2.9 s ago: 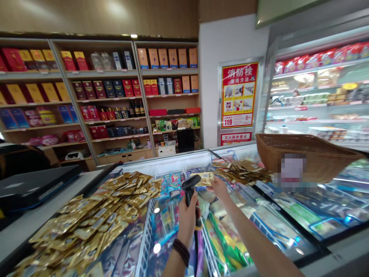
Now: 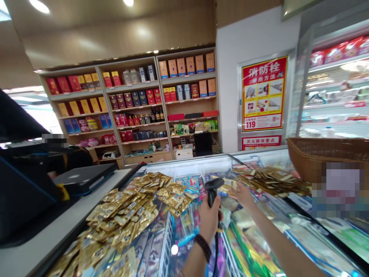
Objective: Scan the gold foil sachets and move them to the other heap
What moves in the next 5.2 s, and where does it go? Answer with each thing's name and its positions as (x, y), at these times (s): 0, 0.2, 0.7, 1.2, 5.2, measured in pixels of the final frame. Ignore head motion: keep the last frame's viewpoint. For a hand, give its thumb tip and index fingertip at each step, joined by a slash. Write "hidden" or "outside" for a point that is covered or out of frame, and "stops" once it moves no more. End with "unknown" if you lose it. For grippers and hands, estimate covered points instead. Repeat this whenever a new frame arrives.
black handheld barcode scanner: (213, 191) (219, 198) (216, 196) stops
left hand: (222, 192)/(216, 201) (228, 199)/(222, 208) (225, 198)/(220, 206) (225, 198)/(220, 206) (224, 195)/(221, 203)

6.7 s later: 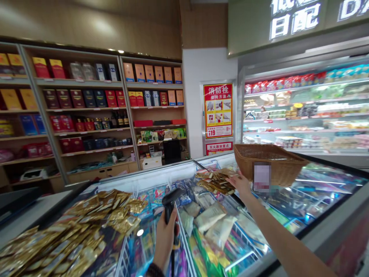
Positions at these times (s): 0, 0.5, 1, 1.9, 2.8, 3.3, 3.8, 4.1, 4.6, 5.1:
black handheld barcode scanner: (170, 204) (165, 205) (120, 210) (129, 215) (171, 205) (169, 207) (169, 206) (173, 202) (184, 201) (164, 203)
gold foil sachet: hidden hidden hidden (168, 197) (189, 186) (189, 188) (190, 187) (203, 180) hidden hidden
left hand: (179, 205)/(174, 216) (173, 202)/(170, 214) (131, 203)/(126, 221) (141, 209)/(134, 225) (179, 204)/(174, 215) (178, 205)/(173, 216) (178, 204)/(172, 215) (180, 199)/(177, 211) (192, 200)/(189, 213) (170, 201)/(169, 212)

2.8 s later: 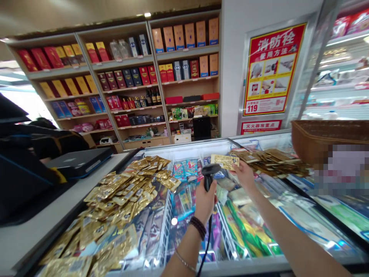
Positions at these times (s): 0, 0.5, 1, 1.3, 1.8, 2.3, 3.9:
black handheld barcode scanner: (209, 175) (207, 177) (207, 176) (212, 173) (224, 174) (202, 172) (208, 175)
gold foil sachet: (225, 162) (226, 163) (227, 163) (244, 157) hidden hidden hidden
left hand: (219, 176)/(212, 185) (217, 176)/(211, 185) (217, 176)/(210, 184) (222, 171)/(215, 182) (236, 174)/(227, 186) (211, 171)/(207, 181) (217, 173)/(212, 183)
right hand: (229, 161)/(231, 162) (229, 162)/(232, 163) (230, 162)/(233, 163) (249, 156)/(250, 161) unknown

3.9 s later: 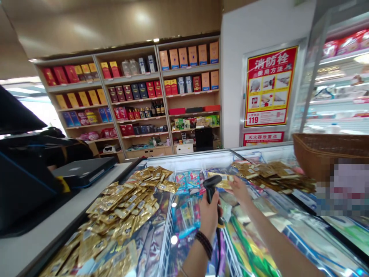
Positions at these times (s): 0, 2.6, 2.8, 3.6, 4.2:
black handheld barcode scanner: (210, 188) (172, 185) (150, 190) (167, 191) (214, 190)
gold foil sachet: (168, 187) (168, 187) (168, 187) (214, 181) (233, 177)
left hand: (220, 186)/(215, 196) (180, 183)/(177, 193) (158, 185)/(157, 197) (176, 187)/(173, 200) (225, 190)/(218, 198)
right hand: (223, 177)/(224, 177) (213, 171)/(214, 170) (179, 182)/(183, 180) (215, 180)/(221, 174) (236, 177)/(238, 170)

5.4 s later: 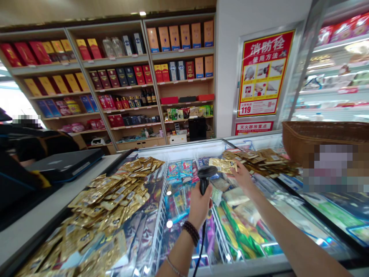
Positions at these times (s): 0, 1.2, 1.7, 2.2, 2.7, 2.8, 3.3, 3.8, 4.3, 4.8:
black handheld barcode scanner: (205, 178) (204, 177) (184, 172) (122, 185) (127, 185) (135, 183) (193, 174) (201, 176) (203, 177) (204, 177)
gold foil sachet: (223, 165) (274, 151) hidden hidden hidden hidden hidden hidden hidden hidden
gold foil sachet: hidden hidden hidden hidden (162, 191) (174, 183) (212, 165) stops
left hand: (216, 180)/(208, 190) (216, 178)/(207, 187) (193, 171)/(190, 181) (130, 179)/(134, 192) (134, 180)/(137, 192) (144, 180)/(144, 192) (202, 173)/(197, 183) (211, 176)/(205, 185) (212, 177)/(207, 188) (213, 177)/(208, 188)
right hand: (227, 166)/(228, 159) (270, 152)/(268, 146) (240, 154)/(237, 151) (148, 193)/(154, 190) (165, 184)/(168, 186) (175, 175)/(177, 176) (214, 168)/(214, 164) (216, 164)/(216, 159) (217, 165)/(219, 160) (217, 165)/(221, 161)

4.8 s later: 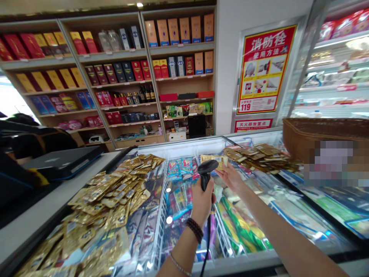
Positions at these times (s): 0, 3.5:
gold foil sachet: (214, 162) (229, 159)
right hand: (218, 161)/(221, 157) (234, 160)/(237, 159)

